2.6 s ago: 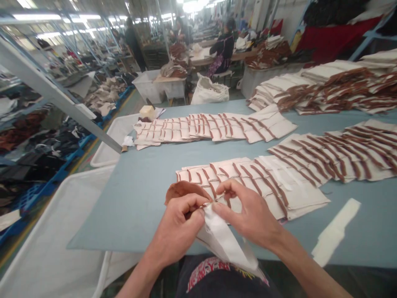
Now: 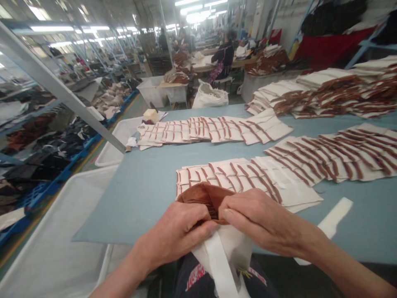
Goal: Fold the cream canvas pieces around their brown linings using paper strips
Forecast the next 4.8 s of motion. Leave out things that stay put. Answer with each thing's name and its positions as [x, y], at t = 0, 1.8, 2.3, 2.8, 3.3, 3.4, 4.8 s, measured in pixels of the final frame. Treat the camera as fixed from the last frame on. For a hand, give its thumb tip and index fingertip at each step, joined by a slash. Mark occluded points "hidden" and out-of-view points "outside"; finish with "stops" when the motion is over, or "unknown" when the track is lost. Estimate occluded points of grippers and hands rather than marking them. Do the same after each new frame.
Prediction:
cream canvas pouch with brown lining: [217, 236] [73, 213] hidden hidden hidden hidden hidden
cream canvas pouch with brown lining: hidden hidden hidden [168, 189] [154, 196] [155, 196] hidden
small stack of cream canvas pouches: [187, 177] [187, 177] [187, 177] [185, 193] [171, 195] [170, 196] [163, 195]

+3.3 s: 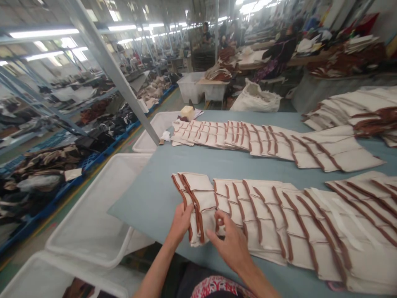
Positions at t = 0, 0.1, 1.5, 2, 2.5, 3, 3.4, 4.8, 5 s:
cream canvas pouch with brown lining: [185, 203] [186, 203] hidden [193, 230] [248, 258] outside outside outside outside
small stack of cream canvas pouches: [201, 205] [200, 207] [191, 199] [183, 194] stops
right hand: [207, 231]/[213, 216] [204, 224]/[212, 207] [190, 193]/[191, 191] [237, 244]/[274, 212] [288, 297]/[270, 282] outside outside outside outside

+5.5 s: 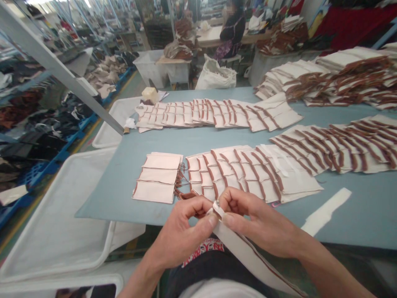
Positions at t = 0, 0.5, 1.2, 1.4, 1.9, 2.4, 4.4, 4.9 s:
cream canvas pouch with brown lining: [237, 247] [224, 230] [199, 202] [197, 204] [204, 202] [214, 197] hidden hidden
white paper strip: [279, 163] [279, 163] [279, 163] [279, 163] [279, 163] [279, 163] [279, 163] [261, 149]
left hand: [217, 215]/[212, 228] [219, 210]/[216, 220] [197, 191]/[197, 209] [193, 189]/[193, 207] [208, 202]/[207, 219] [216, 198]/[220, 211] unknown
right hand: [216, 213]/[225, 218] [214, 204]/[220, 211] [206, 204]/[209, 207] [206, 209]/[210, 213] [208, 209]/[214, 215] [226, 206]/[229, 207] [283, 152]/[285, 151] [264, 147]/[267, 146]

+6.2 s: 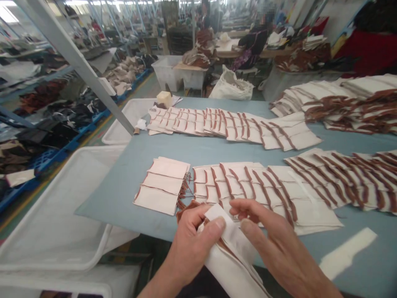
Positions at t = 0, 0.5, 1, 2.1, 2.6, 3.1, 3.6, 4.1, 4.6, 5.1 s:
cream canvas pouch with brown lining: [226, 261] [232, 277] [226, 271] [222, 253] [219, 243] [213, 234] [224, 262] [225, 270] [214, 269] [217, 256]
white paper strip: [228, 228] [230, 240] [221, 244] [229, 246] [224, 240] [229, 242] [241, 268] [235, 269] [226, 272] [224, 268]
left hand: [224, 219]/[224, 231] [228, 240]/[226, 245] [220, 241]/[204, 238] [221, 228]/[211, 255] [219, 224]/[212, 248] [220, 237]/[222, 251] [217, 240]/[215, 249] [216, 237]/[222, 251] [206, 244]/[211, 252] [203, 238]/[221, 243]
right hand: [236, 219]/[229, 209] [230, 222]/[227, 231] [223, 224]/[222, 233] [233, 235]/[231, 247] [228, 227]/[227, 233] [223, 230]/[234, 238] [221, 237]/[227, 243] [221, 234]/[214, 213] [214, 238]/[229, 244] [225, 231]/[225, 241]

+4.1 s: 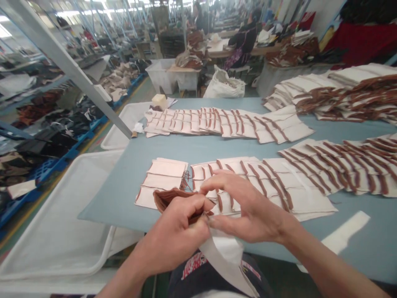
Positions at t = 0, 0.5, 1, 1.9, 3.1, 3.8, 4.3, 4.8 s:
cream canvas pouch with brown lining: [214, 244] [206, 246] [209, 235] [210, 231] [224, 253] [221, 272] [244, 288] outside
white paper strip: [226, 247] [218, 251] [217, 247] [222, 253] [224, 275] outside outside outside
left hand: [208, 219]/[213, 231] [199, 226]/[203, 232] [197, 221]/[211, 223] [208, 219]/[196, 231] [228, 232]/[201, 243] [202, 273]/outside [210, 241]/[208, 233] [259, 258]/[248, 263]
right hand: [210, 215]/[204, 197] [206, 221]/[219, 225] [217, 215]/[216, 223] [226, 222]/[224, 228] [233, 234]/[235, 247] [235, 253]/[240, 255] [257, 238]/[270, 256] [261, 237]/[268, 248]

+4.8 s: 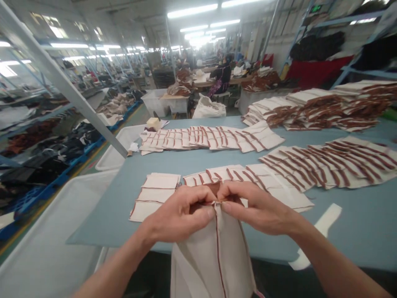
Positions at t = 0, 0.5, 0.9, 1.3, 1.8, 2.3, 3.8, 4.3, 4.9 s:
cream canvas pouch with brown lining: [212, 247] [217, 249] [221, 247] [216, 244] [208, 246] [217, 244] [199, 232] [206, 216] [216, 228]
white paper strip: [189, 269] [191, 271] hidden hidden hidden [200, 262] hidden hidden hidden
left hand: [215, 212]/[211, 220] [217, 210]/[210, 217] [217, 212]/[209, 220] [208, 213]/[208, 221] [197, 205]/[201, 215] [203, 207]/[208, 210] [174, 210]/[161, 224] [196, 210]/[199, 215] [215, 208]/[216, 216]
right hand: [221, 204]/[226, 211] [221, 209]/[228, 214] [218, 216]/[230, 216] [217, 210]/[223, 212] [213, 207]/[217, 211] [210, 207]/[215, 211] [223, 213]/[228, 218] [213, 204]/[220, 209] [217, 203]/[225, 206]

